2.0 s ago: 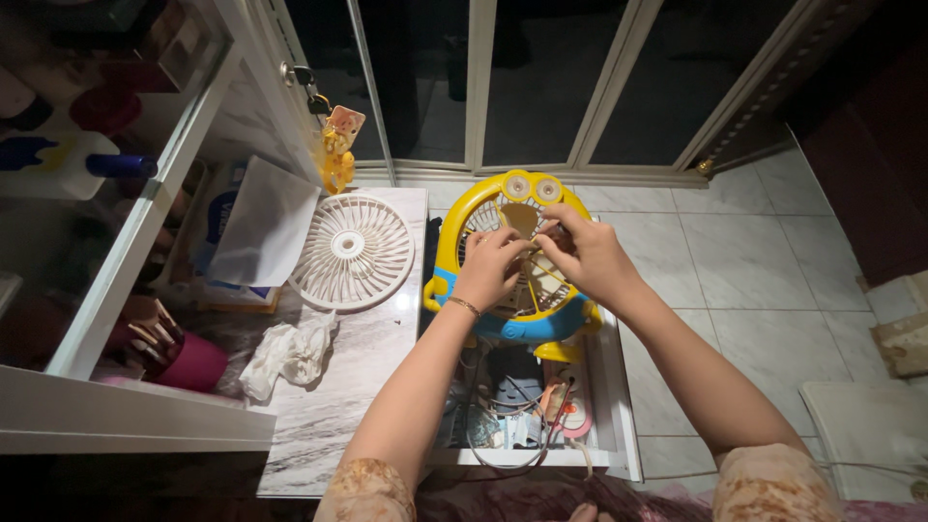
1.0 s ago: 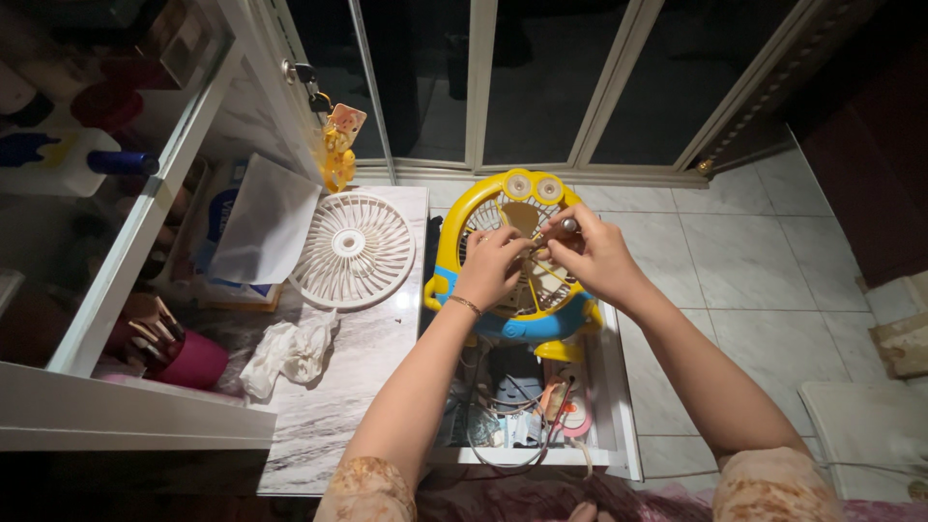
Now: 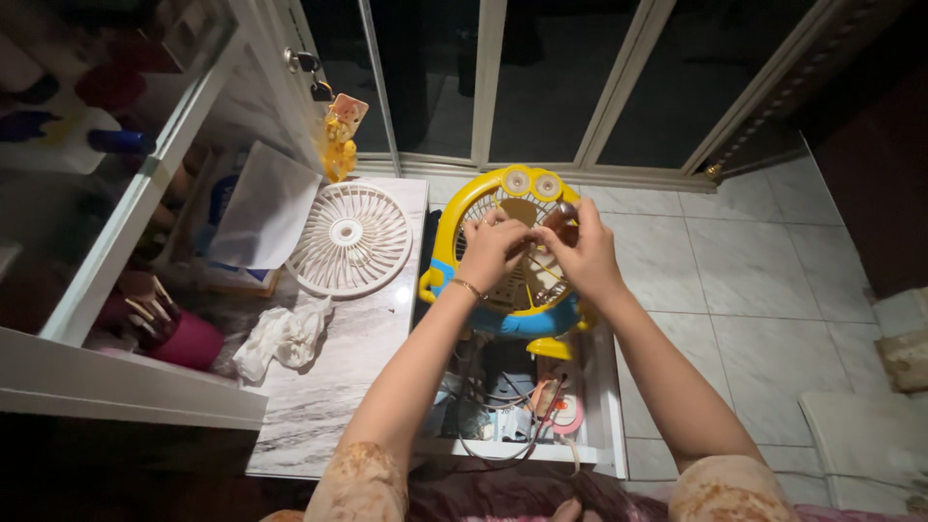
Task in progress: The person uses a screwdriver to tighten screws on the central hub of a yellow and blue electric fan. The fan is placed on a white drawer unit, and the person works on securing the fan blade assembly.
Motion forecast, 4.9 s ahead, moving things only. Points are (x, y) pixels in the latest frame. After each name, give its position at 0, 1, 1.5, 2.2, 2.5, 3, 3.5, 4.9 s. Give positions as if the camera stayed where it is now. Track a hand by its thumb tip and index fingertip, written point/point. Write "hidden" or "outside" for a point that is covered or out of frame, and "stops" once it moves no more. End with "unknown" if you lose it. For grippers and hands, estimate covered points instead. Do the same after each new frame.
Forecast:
brown-handled screwdriver: (558, 220) (549, 227) (549, 231) (560, 235) (560, 233) (566, 224) (536, 239) (532, 238)
right hand: (542, 231)/(563, 223) (540, 247)/(541, 237) (540, 247)/(542, 241) (535, 246)/(550, 247) (533, 243)/(548, 241) (538, 238)/(542, 234) (544, 256)/(543, 244) (544, 253)/(544, 244)

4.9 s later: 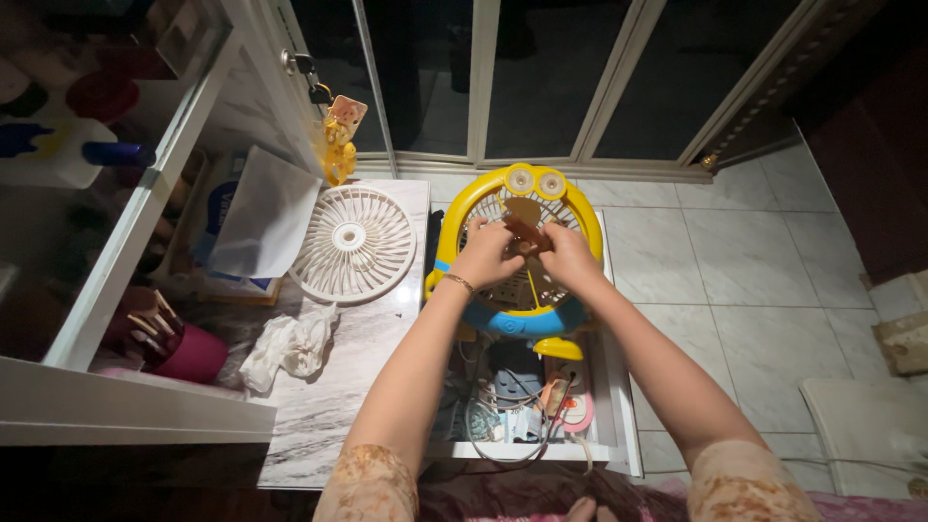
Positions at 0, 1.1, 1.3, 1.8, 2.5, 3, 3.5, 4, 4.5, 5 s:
brown-handled screwdriver: (529, 236) (530, 220) (531, 220) (579, 229) (572, 239) (571, 235) (569, 233) (561, 226) stops
left hand: (521, 259)/(522, 242) (520, 257)/(523, 243) (520, 255)/(524, 243) (520, 256)/(524, 242) (520, 255)/(523, 243) (519, 255)/(523, 242) (519, 253)/(522, 241) (518, 257)/(525, 241) (524, 256)/(528, 242) (540, 244)/(540, 232)
right hand: (542, 251)/(542, 242) (534, 250)/(538, 246) (535, 248)/(537, 243) (557, 238)/(557, 236) (549, 244)/(549, 246) (548, 241)/(549, 241) (548, 241)/(548, 240) (538, 241)/(549, 227) (550, 247)/(543, 229) (547, 242)/(544, 223)

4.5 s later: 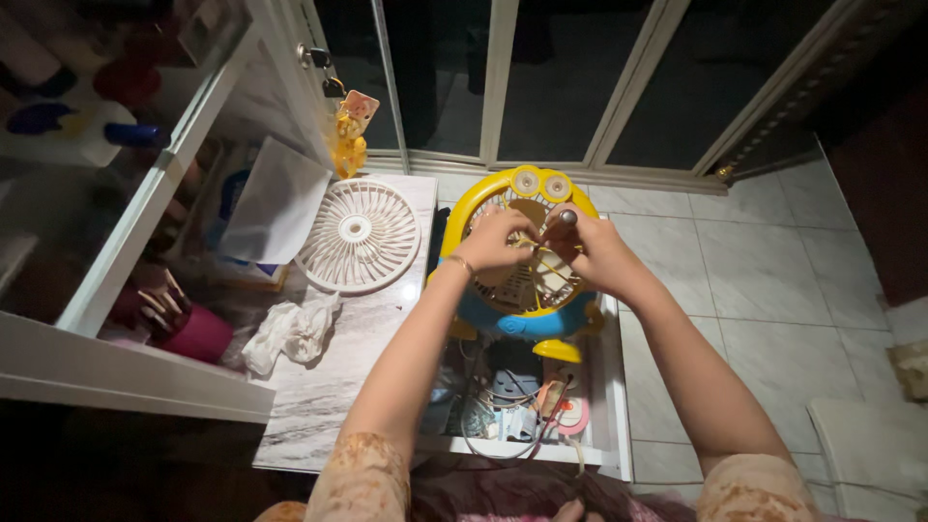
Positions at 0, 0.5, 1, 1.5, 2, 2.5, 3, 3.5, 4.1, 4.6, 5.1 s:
left hand: (530, 256)/(535, 242) (546, 245)/(548, 233) (545, 243)/(535, 230) (538, 252)/(545, 244) (537, 254)/(534, 245) (532, 249)/(546, 239) (539, 252)/(544, 245) stops
right hand: (557, 248)/(550, 229) (554, 243)/(551, 223) (545, 225)/(560, 201) (566, 237)/(553, 215) (549, 237)/(546, 209) (558, 234)/(555, 213) (565, 240)/(550, 216) (548, 240)/(556, 220) (551, 239)/(557, 223) (543, 239)/(556, 206) (552, 236)/(563, 215)

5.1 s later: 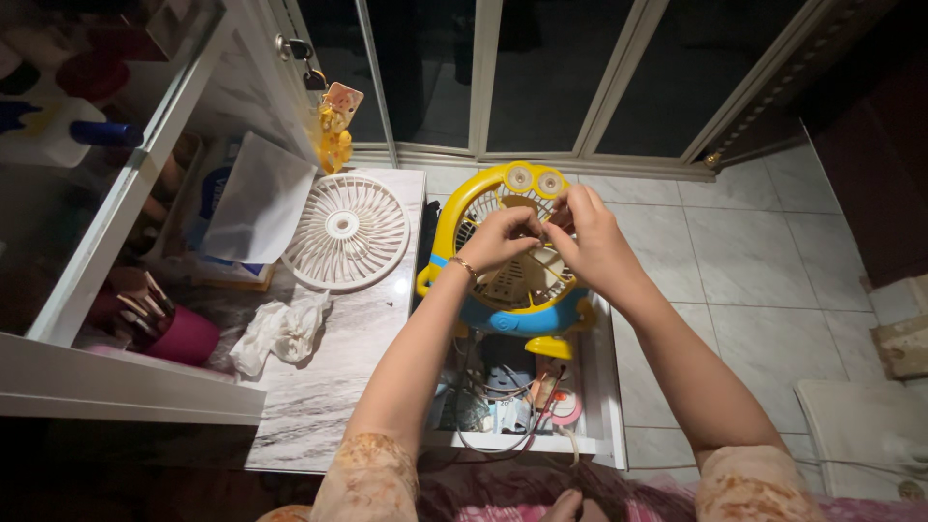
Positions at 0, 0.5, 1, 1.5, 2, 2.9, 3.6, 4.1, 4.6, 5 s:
brown-handled screwdriver: (558, 218) (551, 223) (556, 221) (545, 223) (545, 228) (550, 223) (548, 228) (550, 231) (544, 227) (542, 227)
left hand: (537, 245)/(535, 235) (533, 245)/(535, 237) (536, 245)/(535, 235) (535, 247)/(523, 238) (535, 246)/(539, 240) (537, 245)/(530, 240) (533, 250)/(541, 241) (528, 251)/(530, 236) (521, 260)/(522, 239) (515, 257)/(518, 236)
right hand: (547, 228)/(558, 207) (546, 237)/(548, 218) (545, 223)/(570, 213) (539, 239)/(551, 223) (550, 244)/(544, 228) (544, 231)/(554, 218) (552, 251)/(550, 240) (532, 241)/(554, 220) (544, 245)/(548, 230) (533, 244)/(551, 229)

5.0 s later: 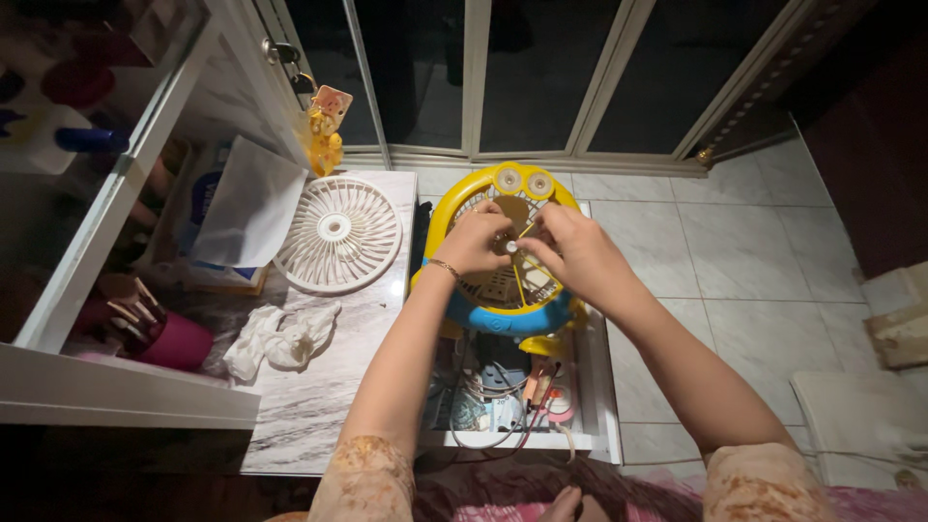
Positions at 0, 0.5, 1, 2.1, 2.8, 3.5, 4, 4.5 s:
yellow and blue electric fan: (505, 251) (504, 249) (503, 252) (506, 249) (513, 249) (515, 265) (514, 257) (514, 232)
brown-handled screwdriver: (534, 229) (530, 234) (551, 232) (591, 247) (586, 237) (565, 239) (596, 272) (596, 231)
left hand: (508, 259)/(511, 238) (508, 259)/(510, 241) (507, 261)/(511, 241) (514, 237)/(512, 230) (498, 246)/(499, 239) (496, 261)/(502, 253) (497, 249)/(500, 242) (491, 237)/(495, 230)
right hand: (525, 246)/(542, 231) (531, 252)/(538, 236) (542, 247)/(556, 234) (584, 228)/(589, 238) (567, 224)/(578, 237) (559, 240)/(563, 236) (555, 259)/(553, 256) (546, 227)/(549, 220)

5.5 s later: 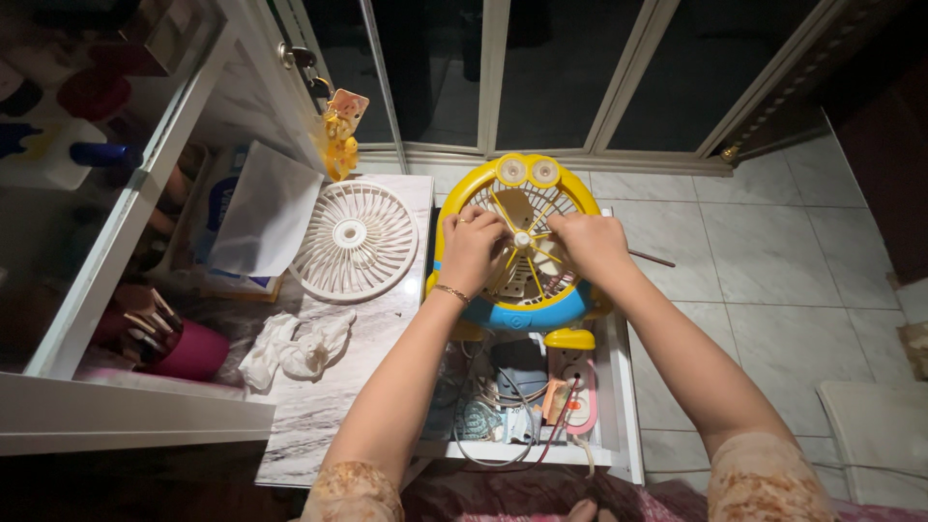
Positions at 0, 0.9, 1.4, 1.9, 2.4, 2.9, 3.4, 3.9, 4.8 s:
brown-handled screwdriver: (606, 246) (606, 248) (605, 248) (604, 251) (562, 202) (536, 220) (533, 219) (529, 221) (511, 233)
right hand: (553, 239)/(559, 235) (555, 240)/(558, 234) (552, 240)/(560, 234) (557, 242)/(563, 237) (564, 209)/(568, 185) (539, 233)/(544, 210) (535, 233)/(540, 205) (532, 234)/(536, 205) (506, 241)/(514, 229)

